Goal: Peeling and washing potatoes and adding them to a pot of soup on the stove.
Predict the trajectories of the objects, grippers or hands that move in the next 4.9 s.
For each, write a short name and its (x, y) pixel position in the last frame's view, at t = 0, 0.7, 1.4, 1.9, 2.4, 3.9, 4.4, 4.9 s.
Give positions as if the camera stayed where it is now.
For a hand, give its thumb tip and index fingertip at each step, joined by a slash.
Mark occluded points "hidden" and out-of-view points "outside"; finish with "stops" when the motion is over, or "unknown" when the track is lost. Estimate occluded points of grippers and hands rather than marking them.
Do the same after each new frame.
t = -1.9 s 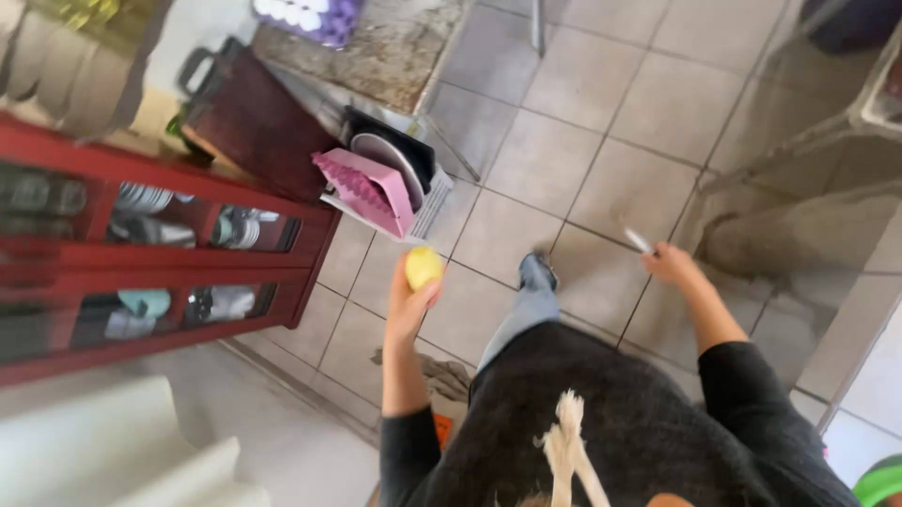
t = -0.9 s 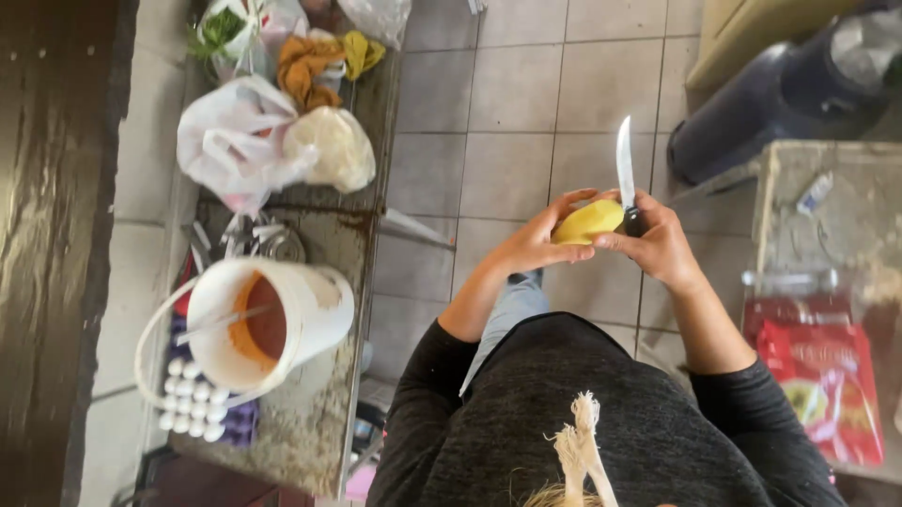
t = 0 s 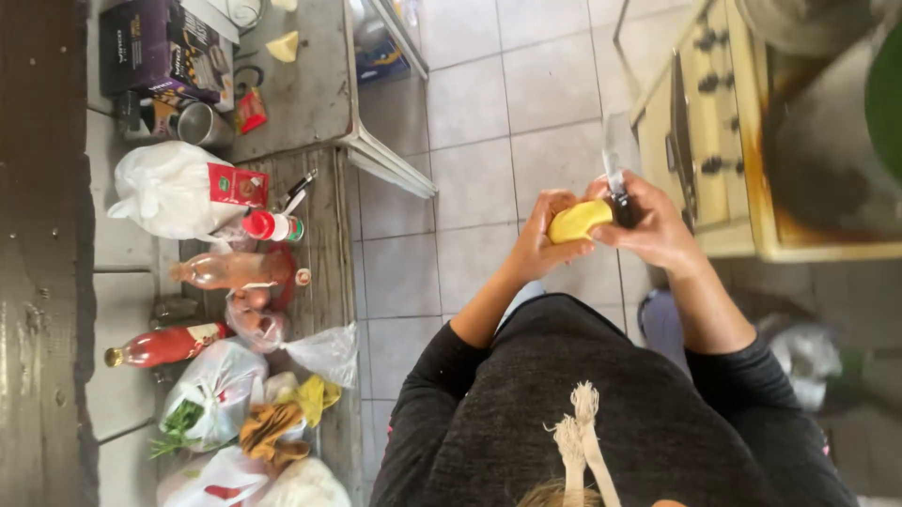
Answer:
peeled yellow potato: (579, 220) outside outside outside outside outside outside outside
black-handled kitchen knife: (616, 176) outside outside outside outside outside outside outside
left hand: (590, 250)/(573, 207) outside outside outside outside outside outside outside
right hand: (593, 234)/(592, 196) outside outside outside outside outside outside outside

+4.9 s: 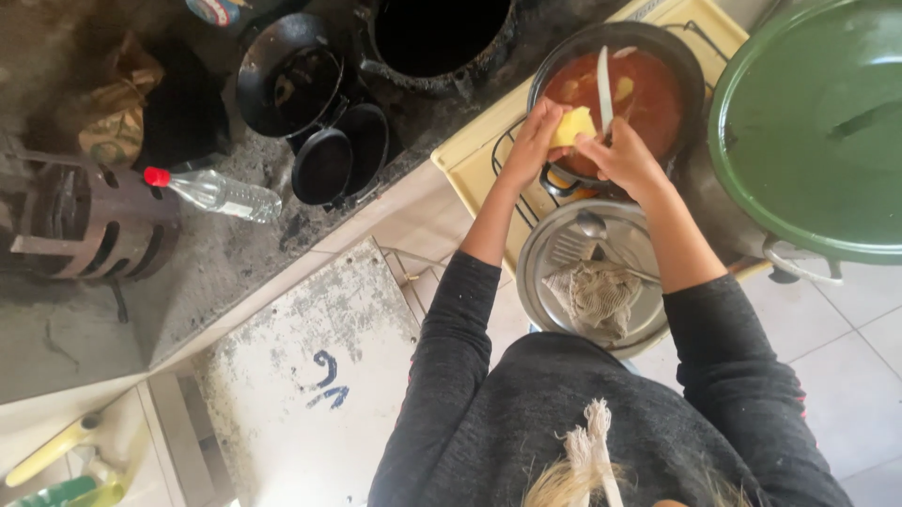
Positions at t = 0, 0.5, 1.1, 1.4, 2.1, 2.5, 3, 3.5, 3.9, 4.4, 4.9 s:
black-handled kitchen knife: (606, 103) (586, 89) (595, 98) (571, 92) (575, 85) (553, 80) (582, 89) (551, 89) (614, 87) (529, 213) (502, 278)
metal spoon: (606, 242) (606, 242) (606, 242) (606, 242) (606, 242) (606, 242) (606, 242) (606, 242) (606, 242) (606, 242) (619, 224)
left hand: (559, 108)/(569, 115) (563, 110)/(567, 123) (553, 103)/(558, 117) (559, 107)/(565, 115) (560, 100)/(567, 117) (562, 91)/(570, 98) (572, 89)/(570, 94) (575, 88)/(575, 91) (590, 91)/(579, 63) (529, 179)/(544, 187) (505, 248)/(515, 252)
right hand: (577, 137)/(593, 142) (570, 137)/(582, 136) (565, 138)/(593, 143) (564, 136)/(573, 130) (562, 132)/(574, 129) (569, 122)/(568, 140) (563, 131)/(589, 135) (566, 123)/(575, 143) (621, 116)/(624, 109) (612, 240)/(618, 236) (641, 245)/(647, 231)

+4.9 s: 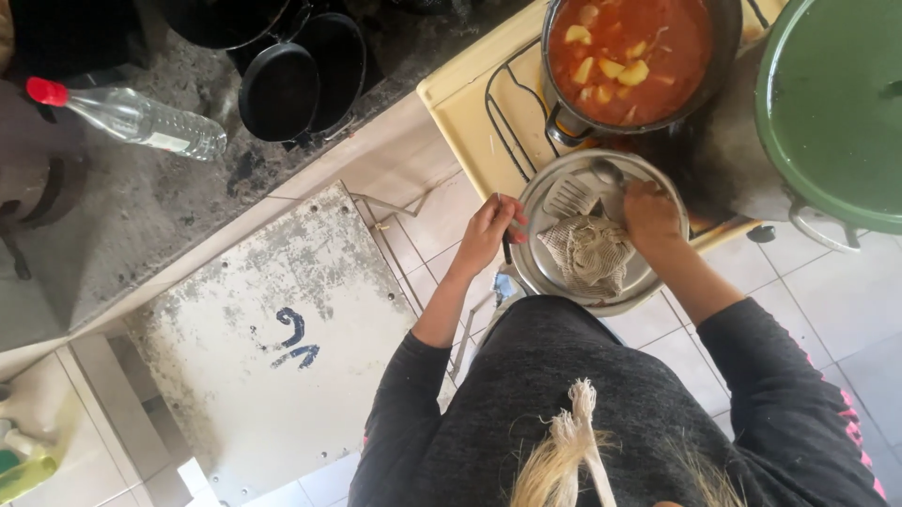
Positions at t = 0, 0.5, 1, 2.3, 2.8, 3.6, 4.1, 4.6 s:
black-handled kitchen knife: (503, 237) (493, 243) (477, 238) (468, 237) (479, 222) (472, 227) stops
metal spoon: (617, 180) (630, 153) hidden hidden hidden hidden (630, 59) (617, 77)
left hand: (510, 204)/(518, 209) (495, 213)/(505, 217) (483, 218)/(491, 221) (476, 229)/(485, 229) (489, 220)/(497, 222) (481, 226)/(487, 226) stops
right hand: (640, 204)/(647, 190) (658, 191)/(662, 177) (650, 59)/(654, 47) (666, 27)/(667, 30) (649, 73)/(646, 73) (672, 74)/(673, 74) (642, 77)/(660, 69) (629, 73)/(645, 73)

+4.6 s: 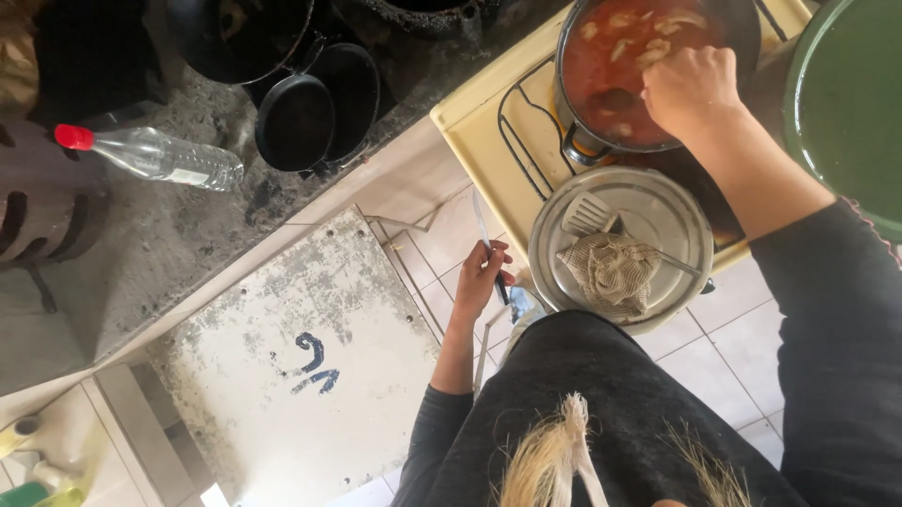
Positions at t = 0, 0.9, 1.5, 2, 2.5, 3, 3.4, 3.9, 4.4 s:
black-handled kitchen knife: (490, 253) (483, 248) (479, 244) (483, 240) (481, 237) (476, 239) (474, 242) (482, 231) (486, 227)
metal spoon: (634, 99) (637, 90) (702, 167) (717, 240) (730, 303) (656, 82) (633, 92) (629, 89) (638, 86)
left hand: (499, 252)/(505, 249) (495, 250)/(501, 251) (491, 252)/(494, 252) (493, 248)/(497, 247) (491, 246)/(495, 244) (480, 250)/(487, 242) (481, 252)/(487, 243) (487, 243)/(492, 234) (490, 240)/(496, 233)
right hand: (646, 94)/(662, 93) (675, 95)/(665, 90) (796, 146)/(784, 145) unknown

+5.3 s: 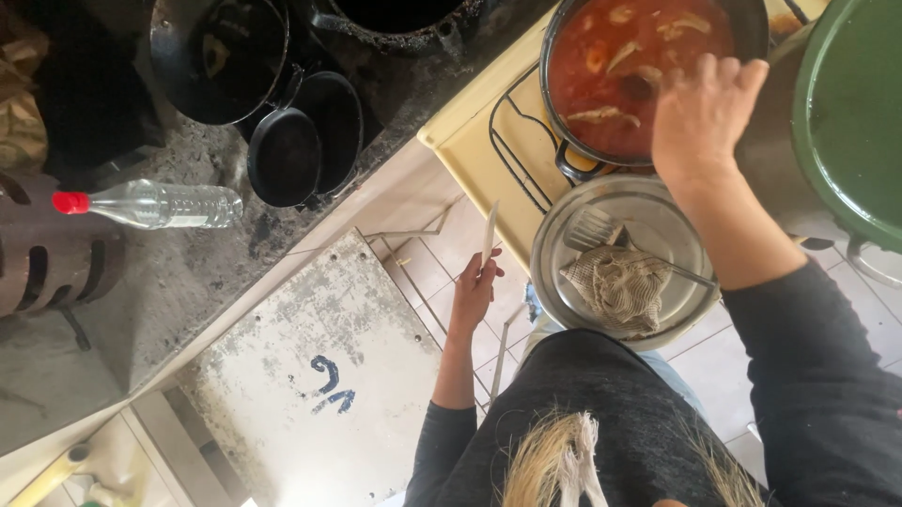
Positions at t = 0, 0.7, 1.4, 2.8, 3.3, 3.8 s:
metal spoon: (645, 86) (624, 83) (622, 53) hidden hidden hidden
right hand: (677, 88)/(684, 80) (640, 87)/(636, 79) (668, 88)/(666, 83) unknown

